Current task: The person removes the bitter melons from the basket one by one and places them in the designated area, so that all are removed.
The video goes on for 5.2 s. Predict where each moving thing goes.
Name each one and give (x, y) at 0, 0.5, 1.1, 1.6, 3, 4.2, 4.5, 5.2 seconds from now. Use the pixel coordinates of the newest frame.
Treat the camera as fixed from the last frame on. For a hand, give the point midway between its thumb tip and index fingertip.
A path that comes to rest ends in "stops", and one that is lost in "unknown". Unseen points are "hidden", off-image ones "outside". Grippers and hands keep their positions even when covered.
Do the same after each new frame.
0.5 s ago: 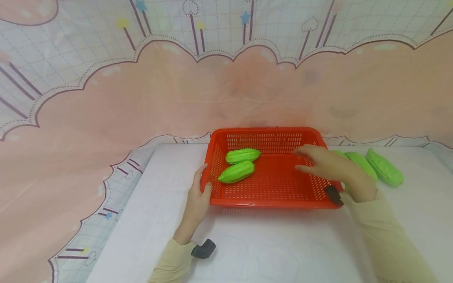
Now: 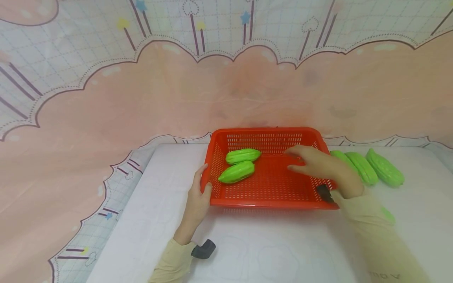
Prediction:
right hand: (281, 161) (275, 162) (267, 163) (259, 164) (236, 167) (236, 174) stops

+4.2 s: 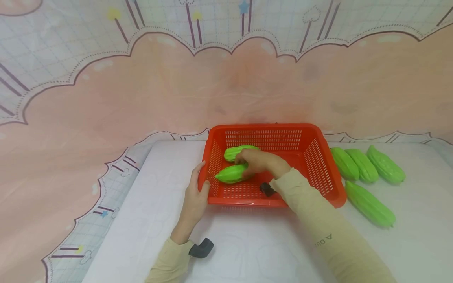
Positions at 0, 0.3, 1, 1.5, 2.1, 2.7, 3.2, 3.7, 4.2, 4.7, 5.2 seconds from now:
green bitter melon: (234, 174) (234, 174) (233, 168) (239, 164) (246, 162) (255, 159) (264, 158) (275, 159) (284, 158) (294, 158) (304, 157)
right hand: (234, 172) (234, 172) (235, 169) (241, 165) (248, 162) (255, 160) (264, 160) (274, 160) (284, 160) (294, 161) (303, 160)

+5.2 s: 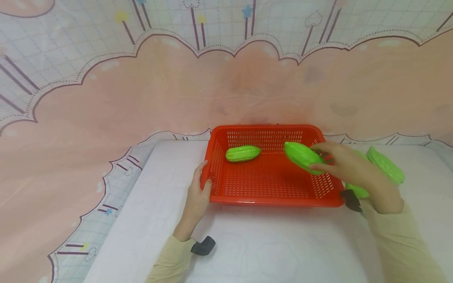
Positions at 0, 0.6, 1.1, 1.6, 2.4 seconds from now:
green bitter melon: (304, 158) (313, 157) (323, 157) (335, 159) (355, 167)
right hand: (304, 161) (312, 160) (320, 159) (331, 161) (355, 169)

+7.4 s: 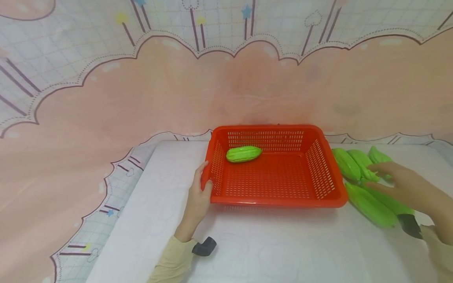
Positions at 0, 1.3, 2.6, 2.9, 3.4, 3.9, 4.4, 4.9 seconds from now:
right hand: (360, 176) (331, 168) (299, 162) (294, 160) (286, 159) (279, 158) (272, 158) (266, 158)

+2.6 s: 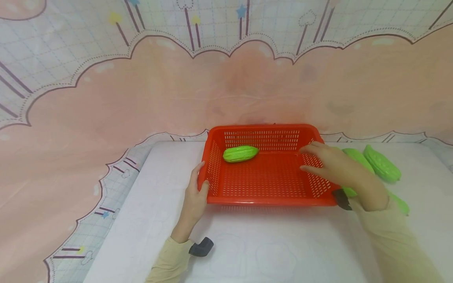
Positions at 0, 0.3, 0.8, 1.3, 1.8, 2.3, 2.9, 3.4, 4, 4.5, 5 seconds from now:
right hand: (295, 161) (290, 160) (282, 158) (275, 157) (268, 158) (262, 157) (250, 154) (242, 152) (238, 152) stops

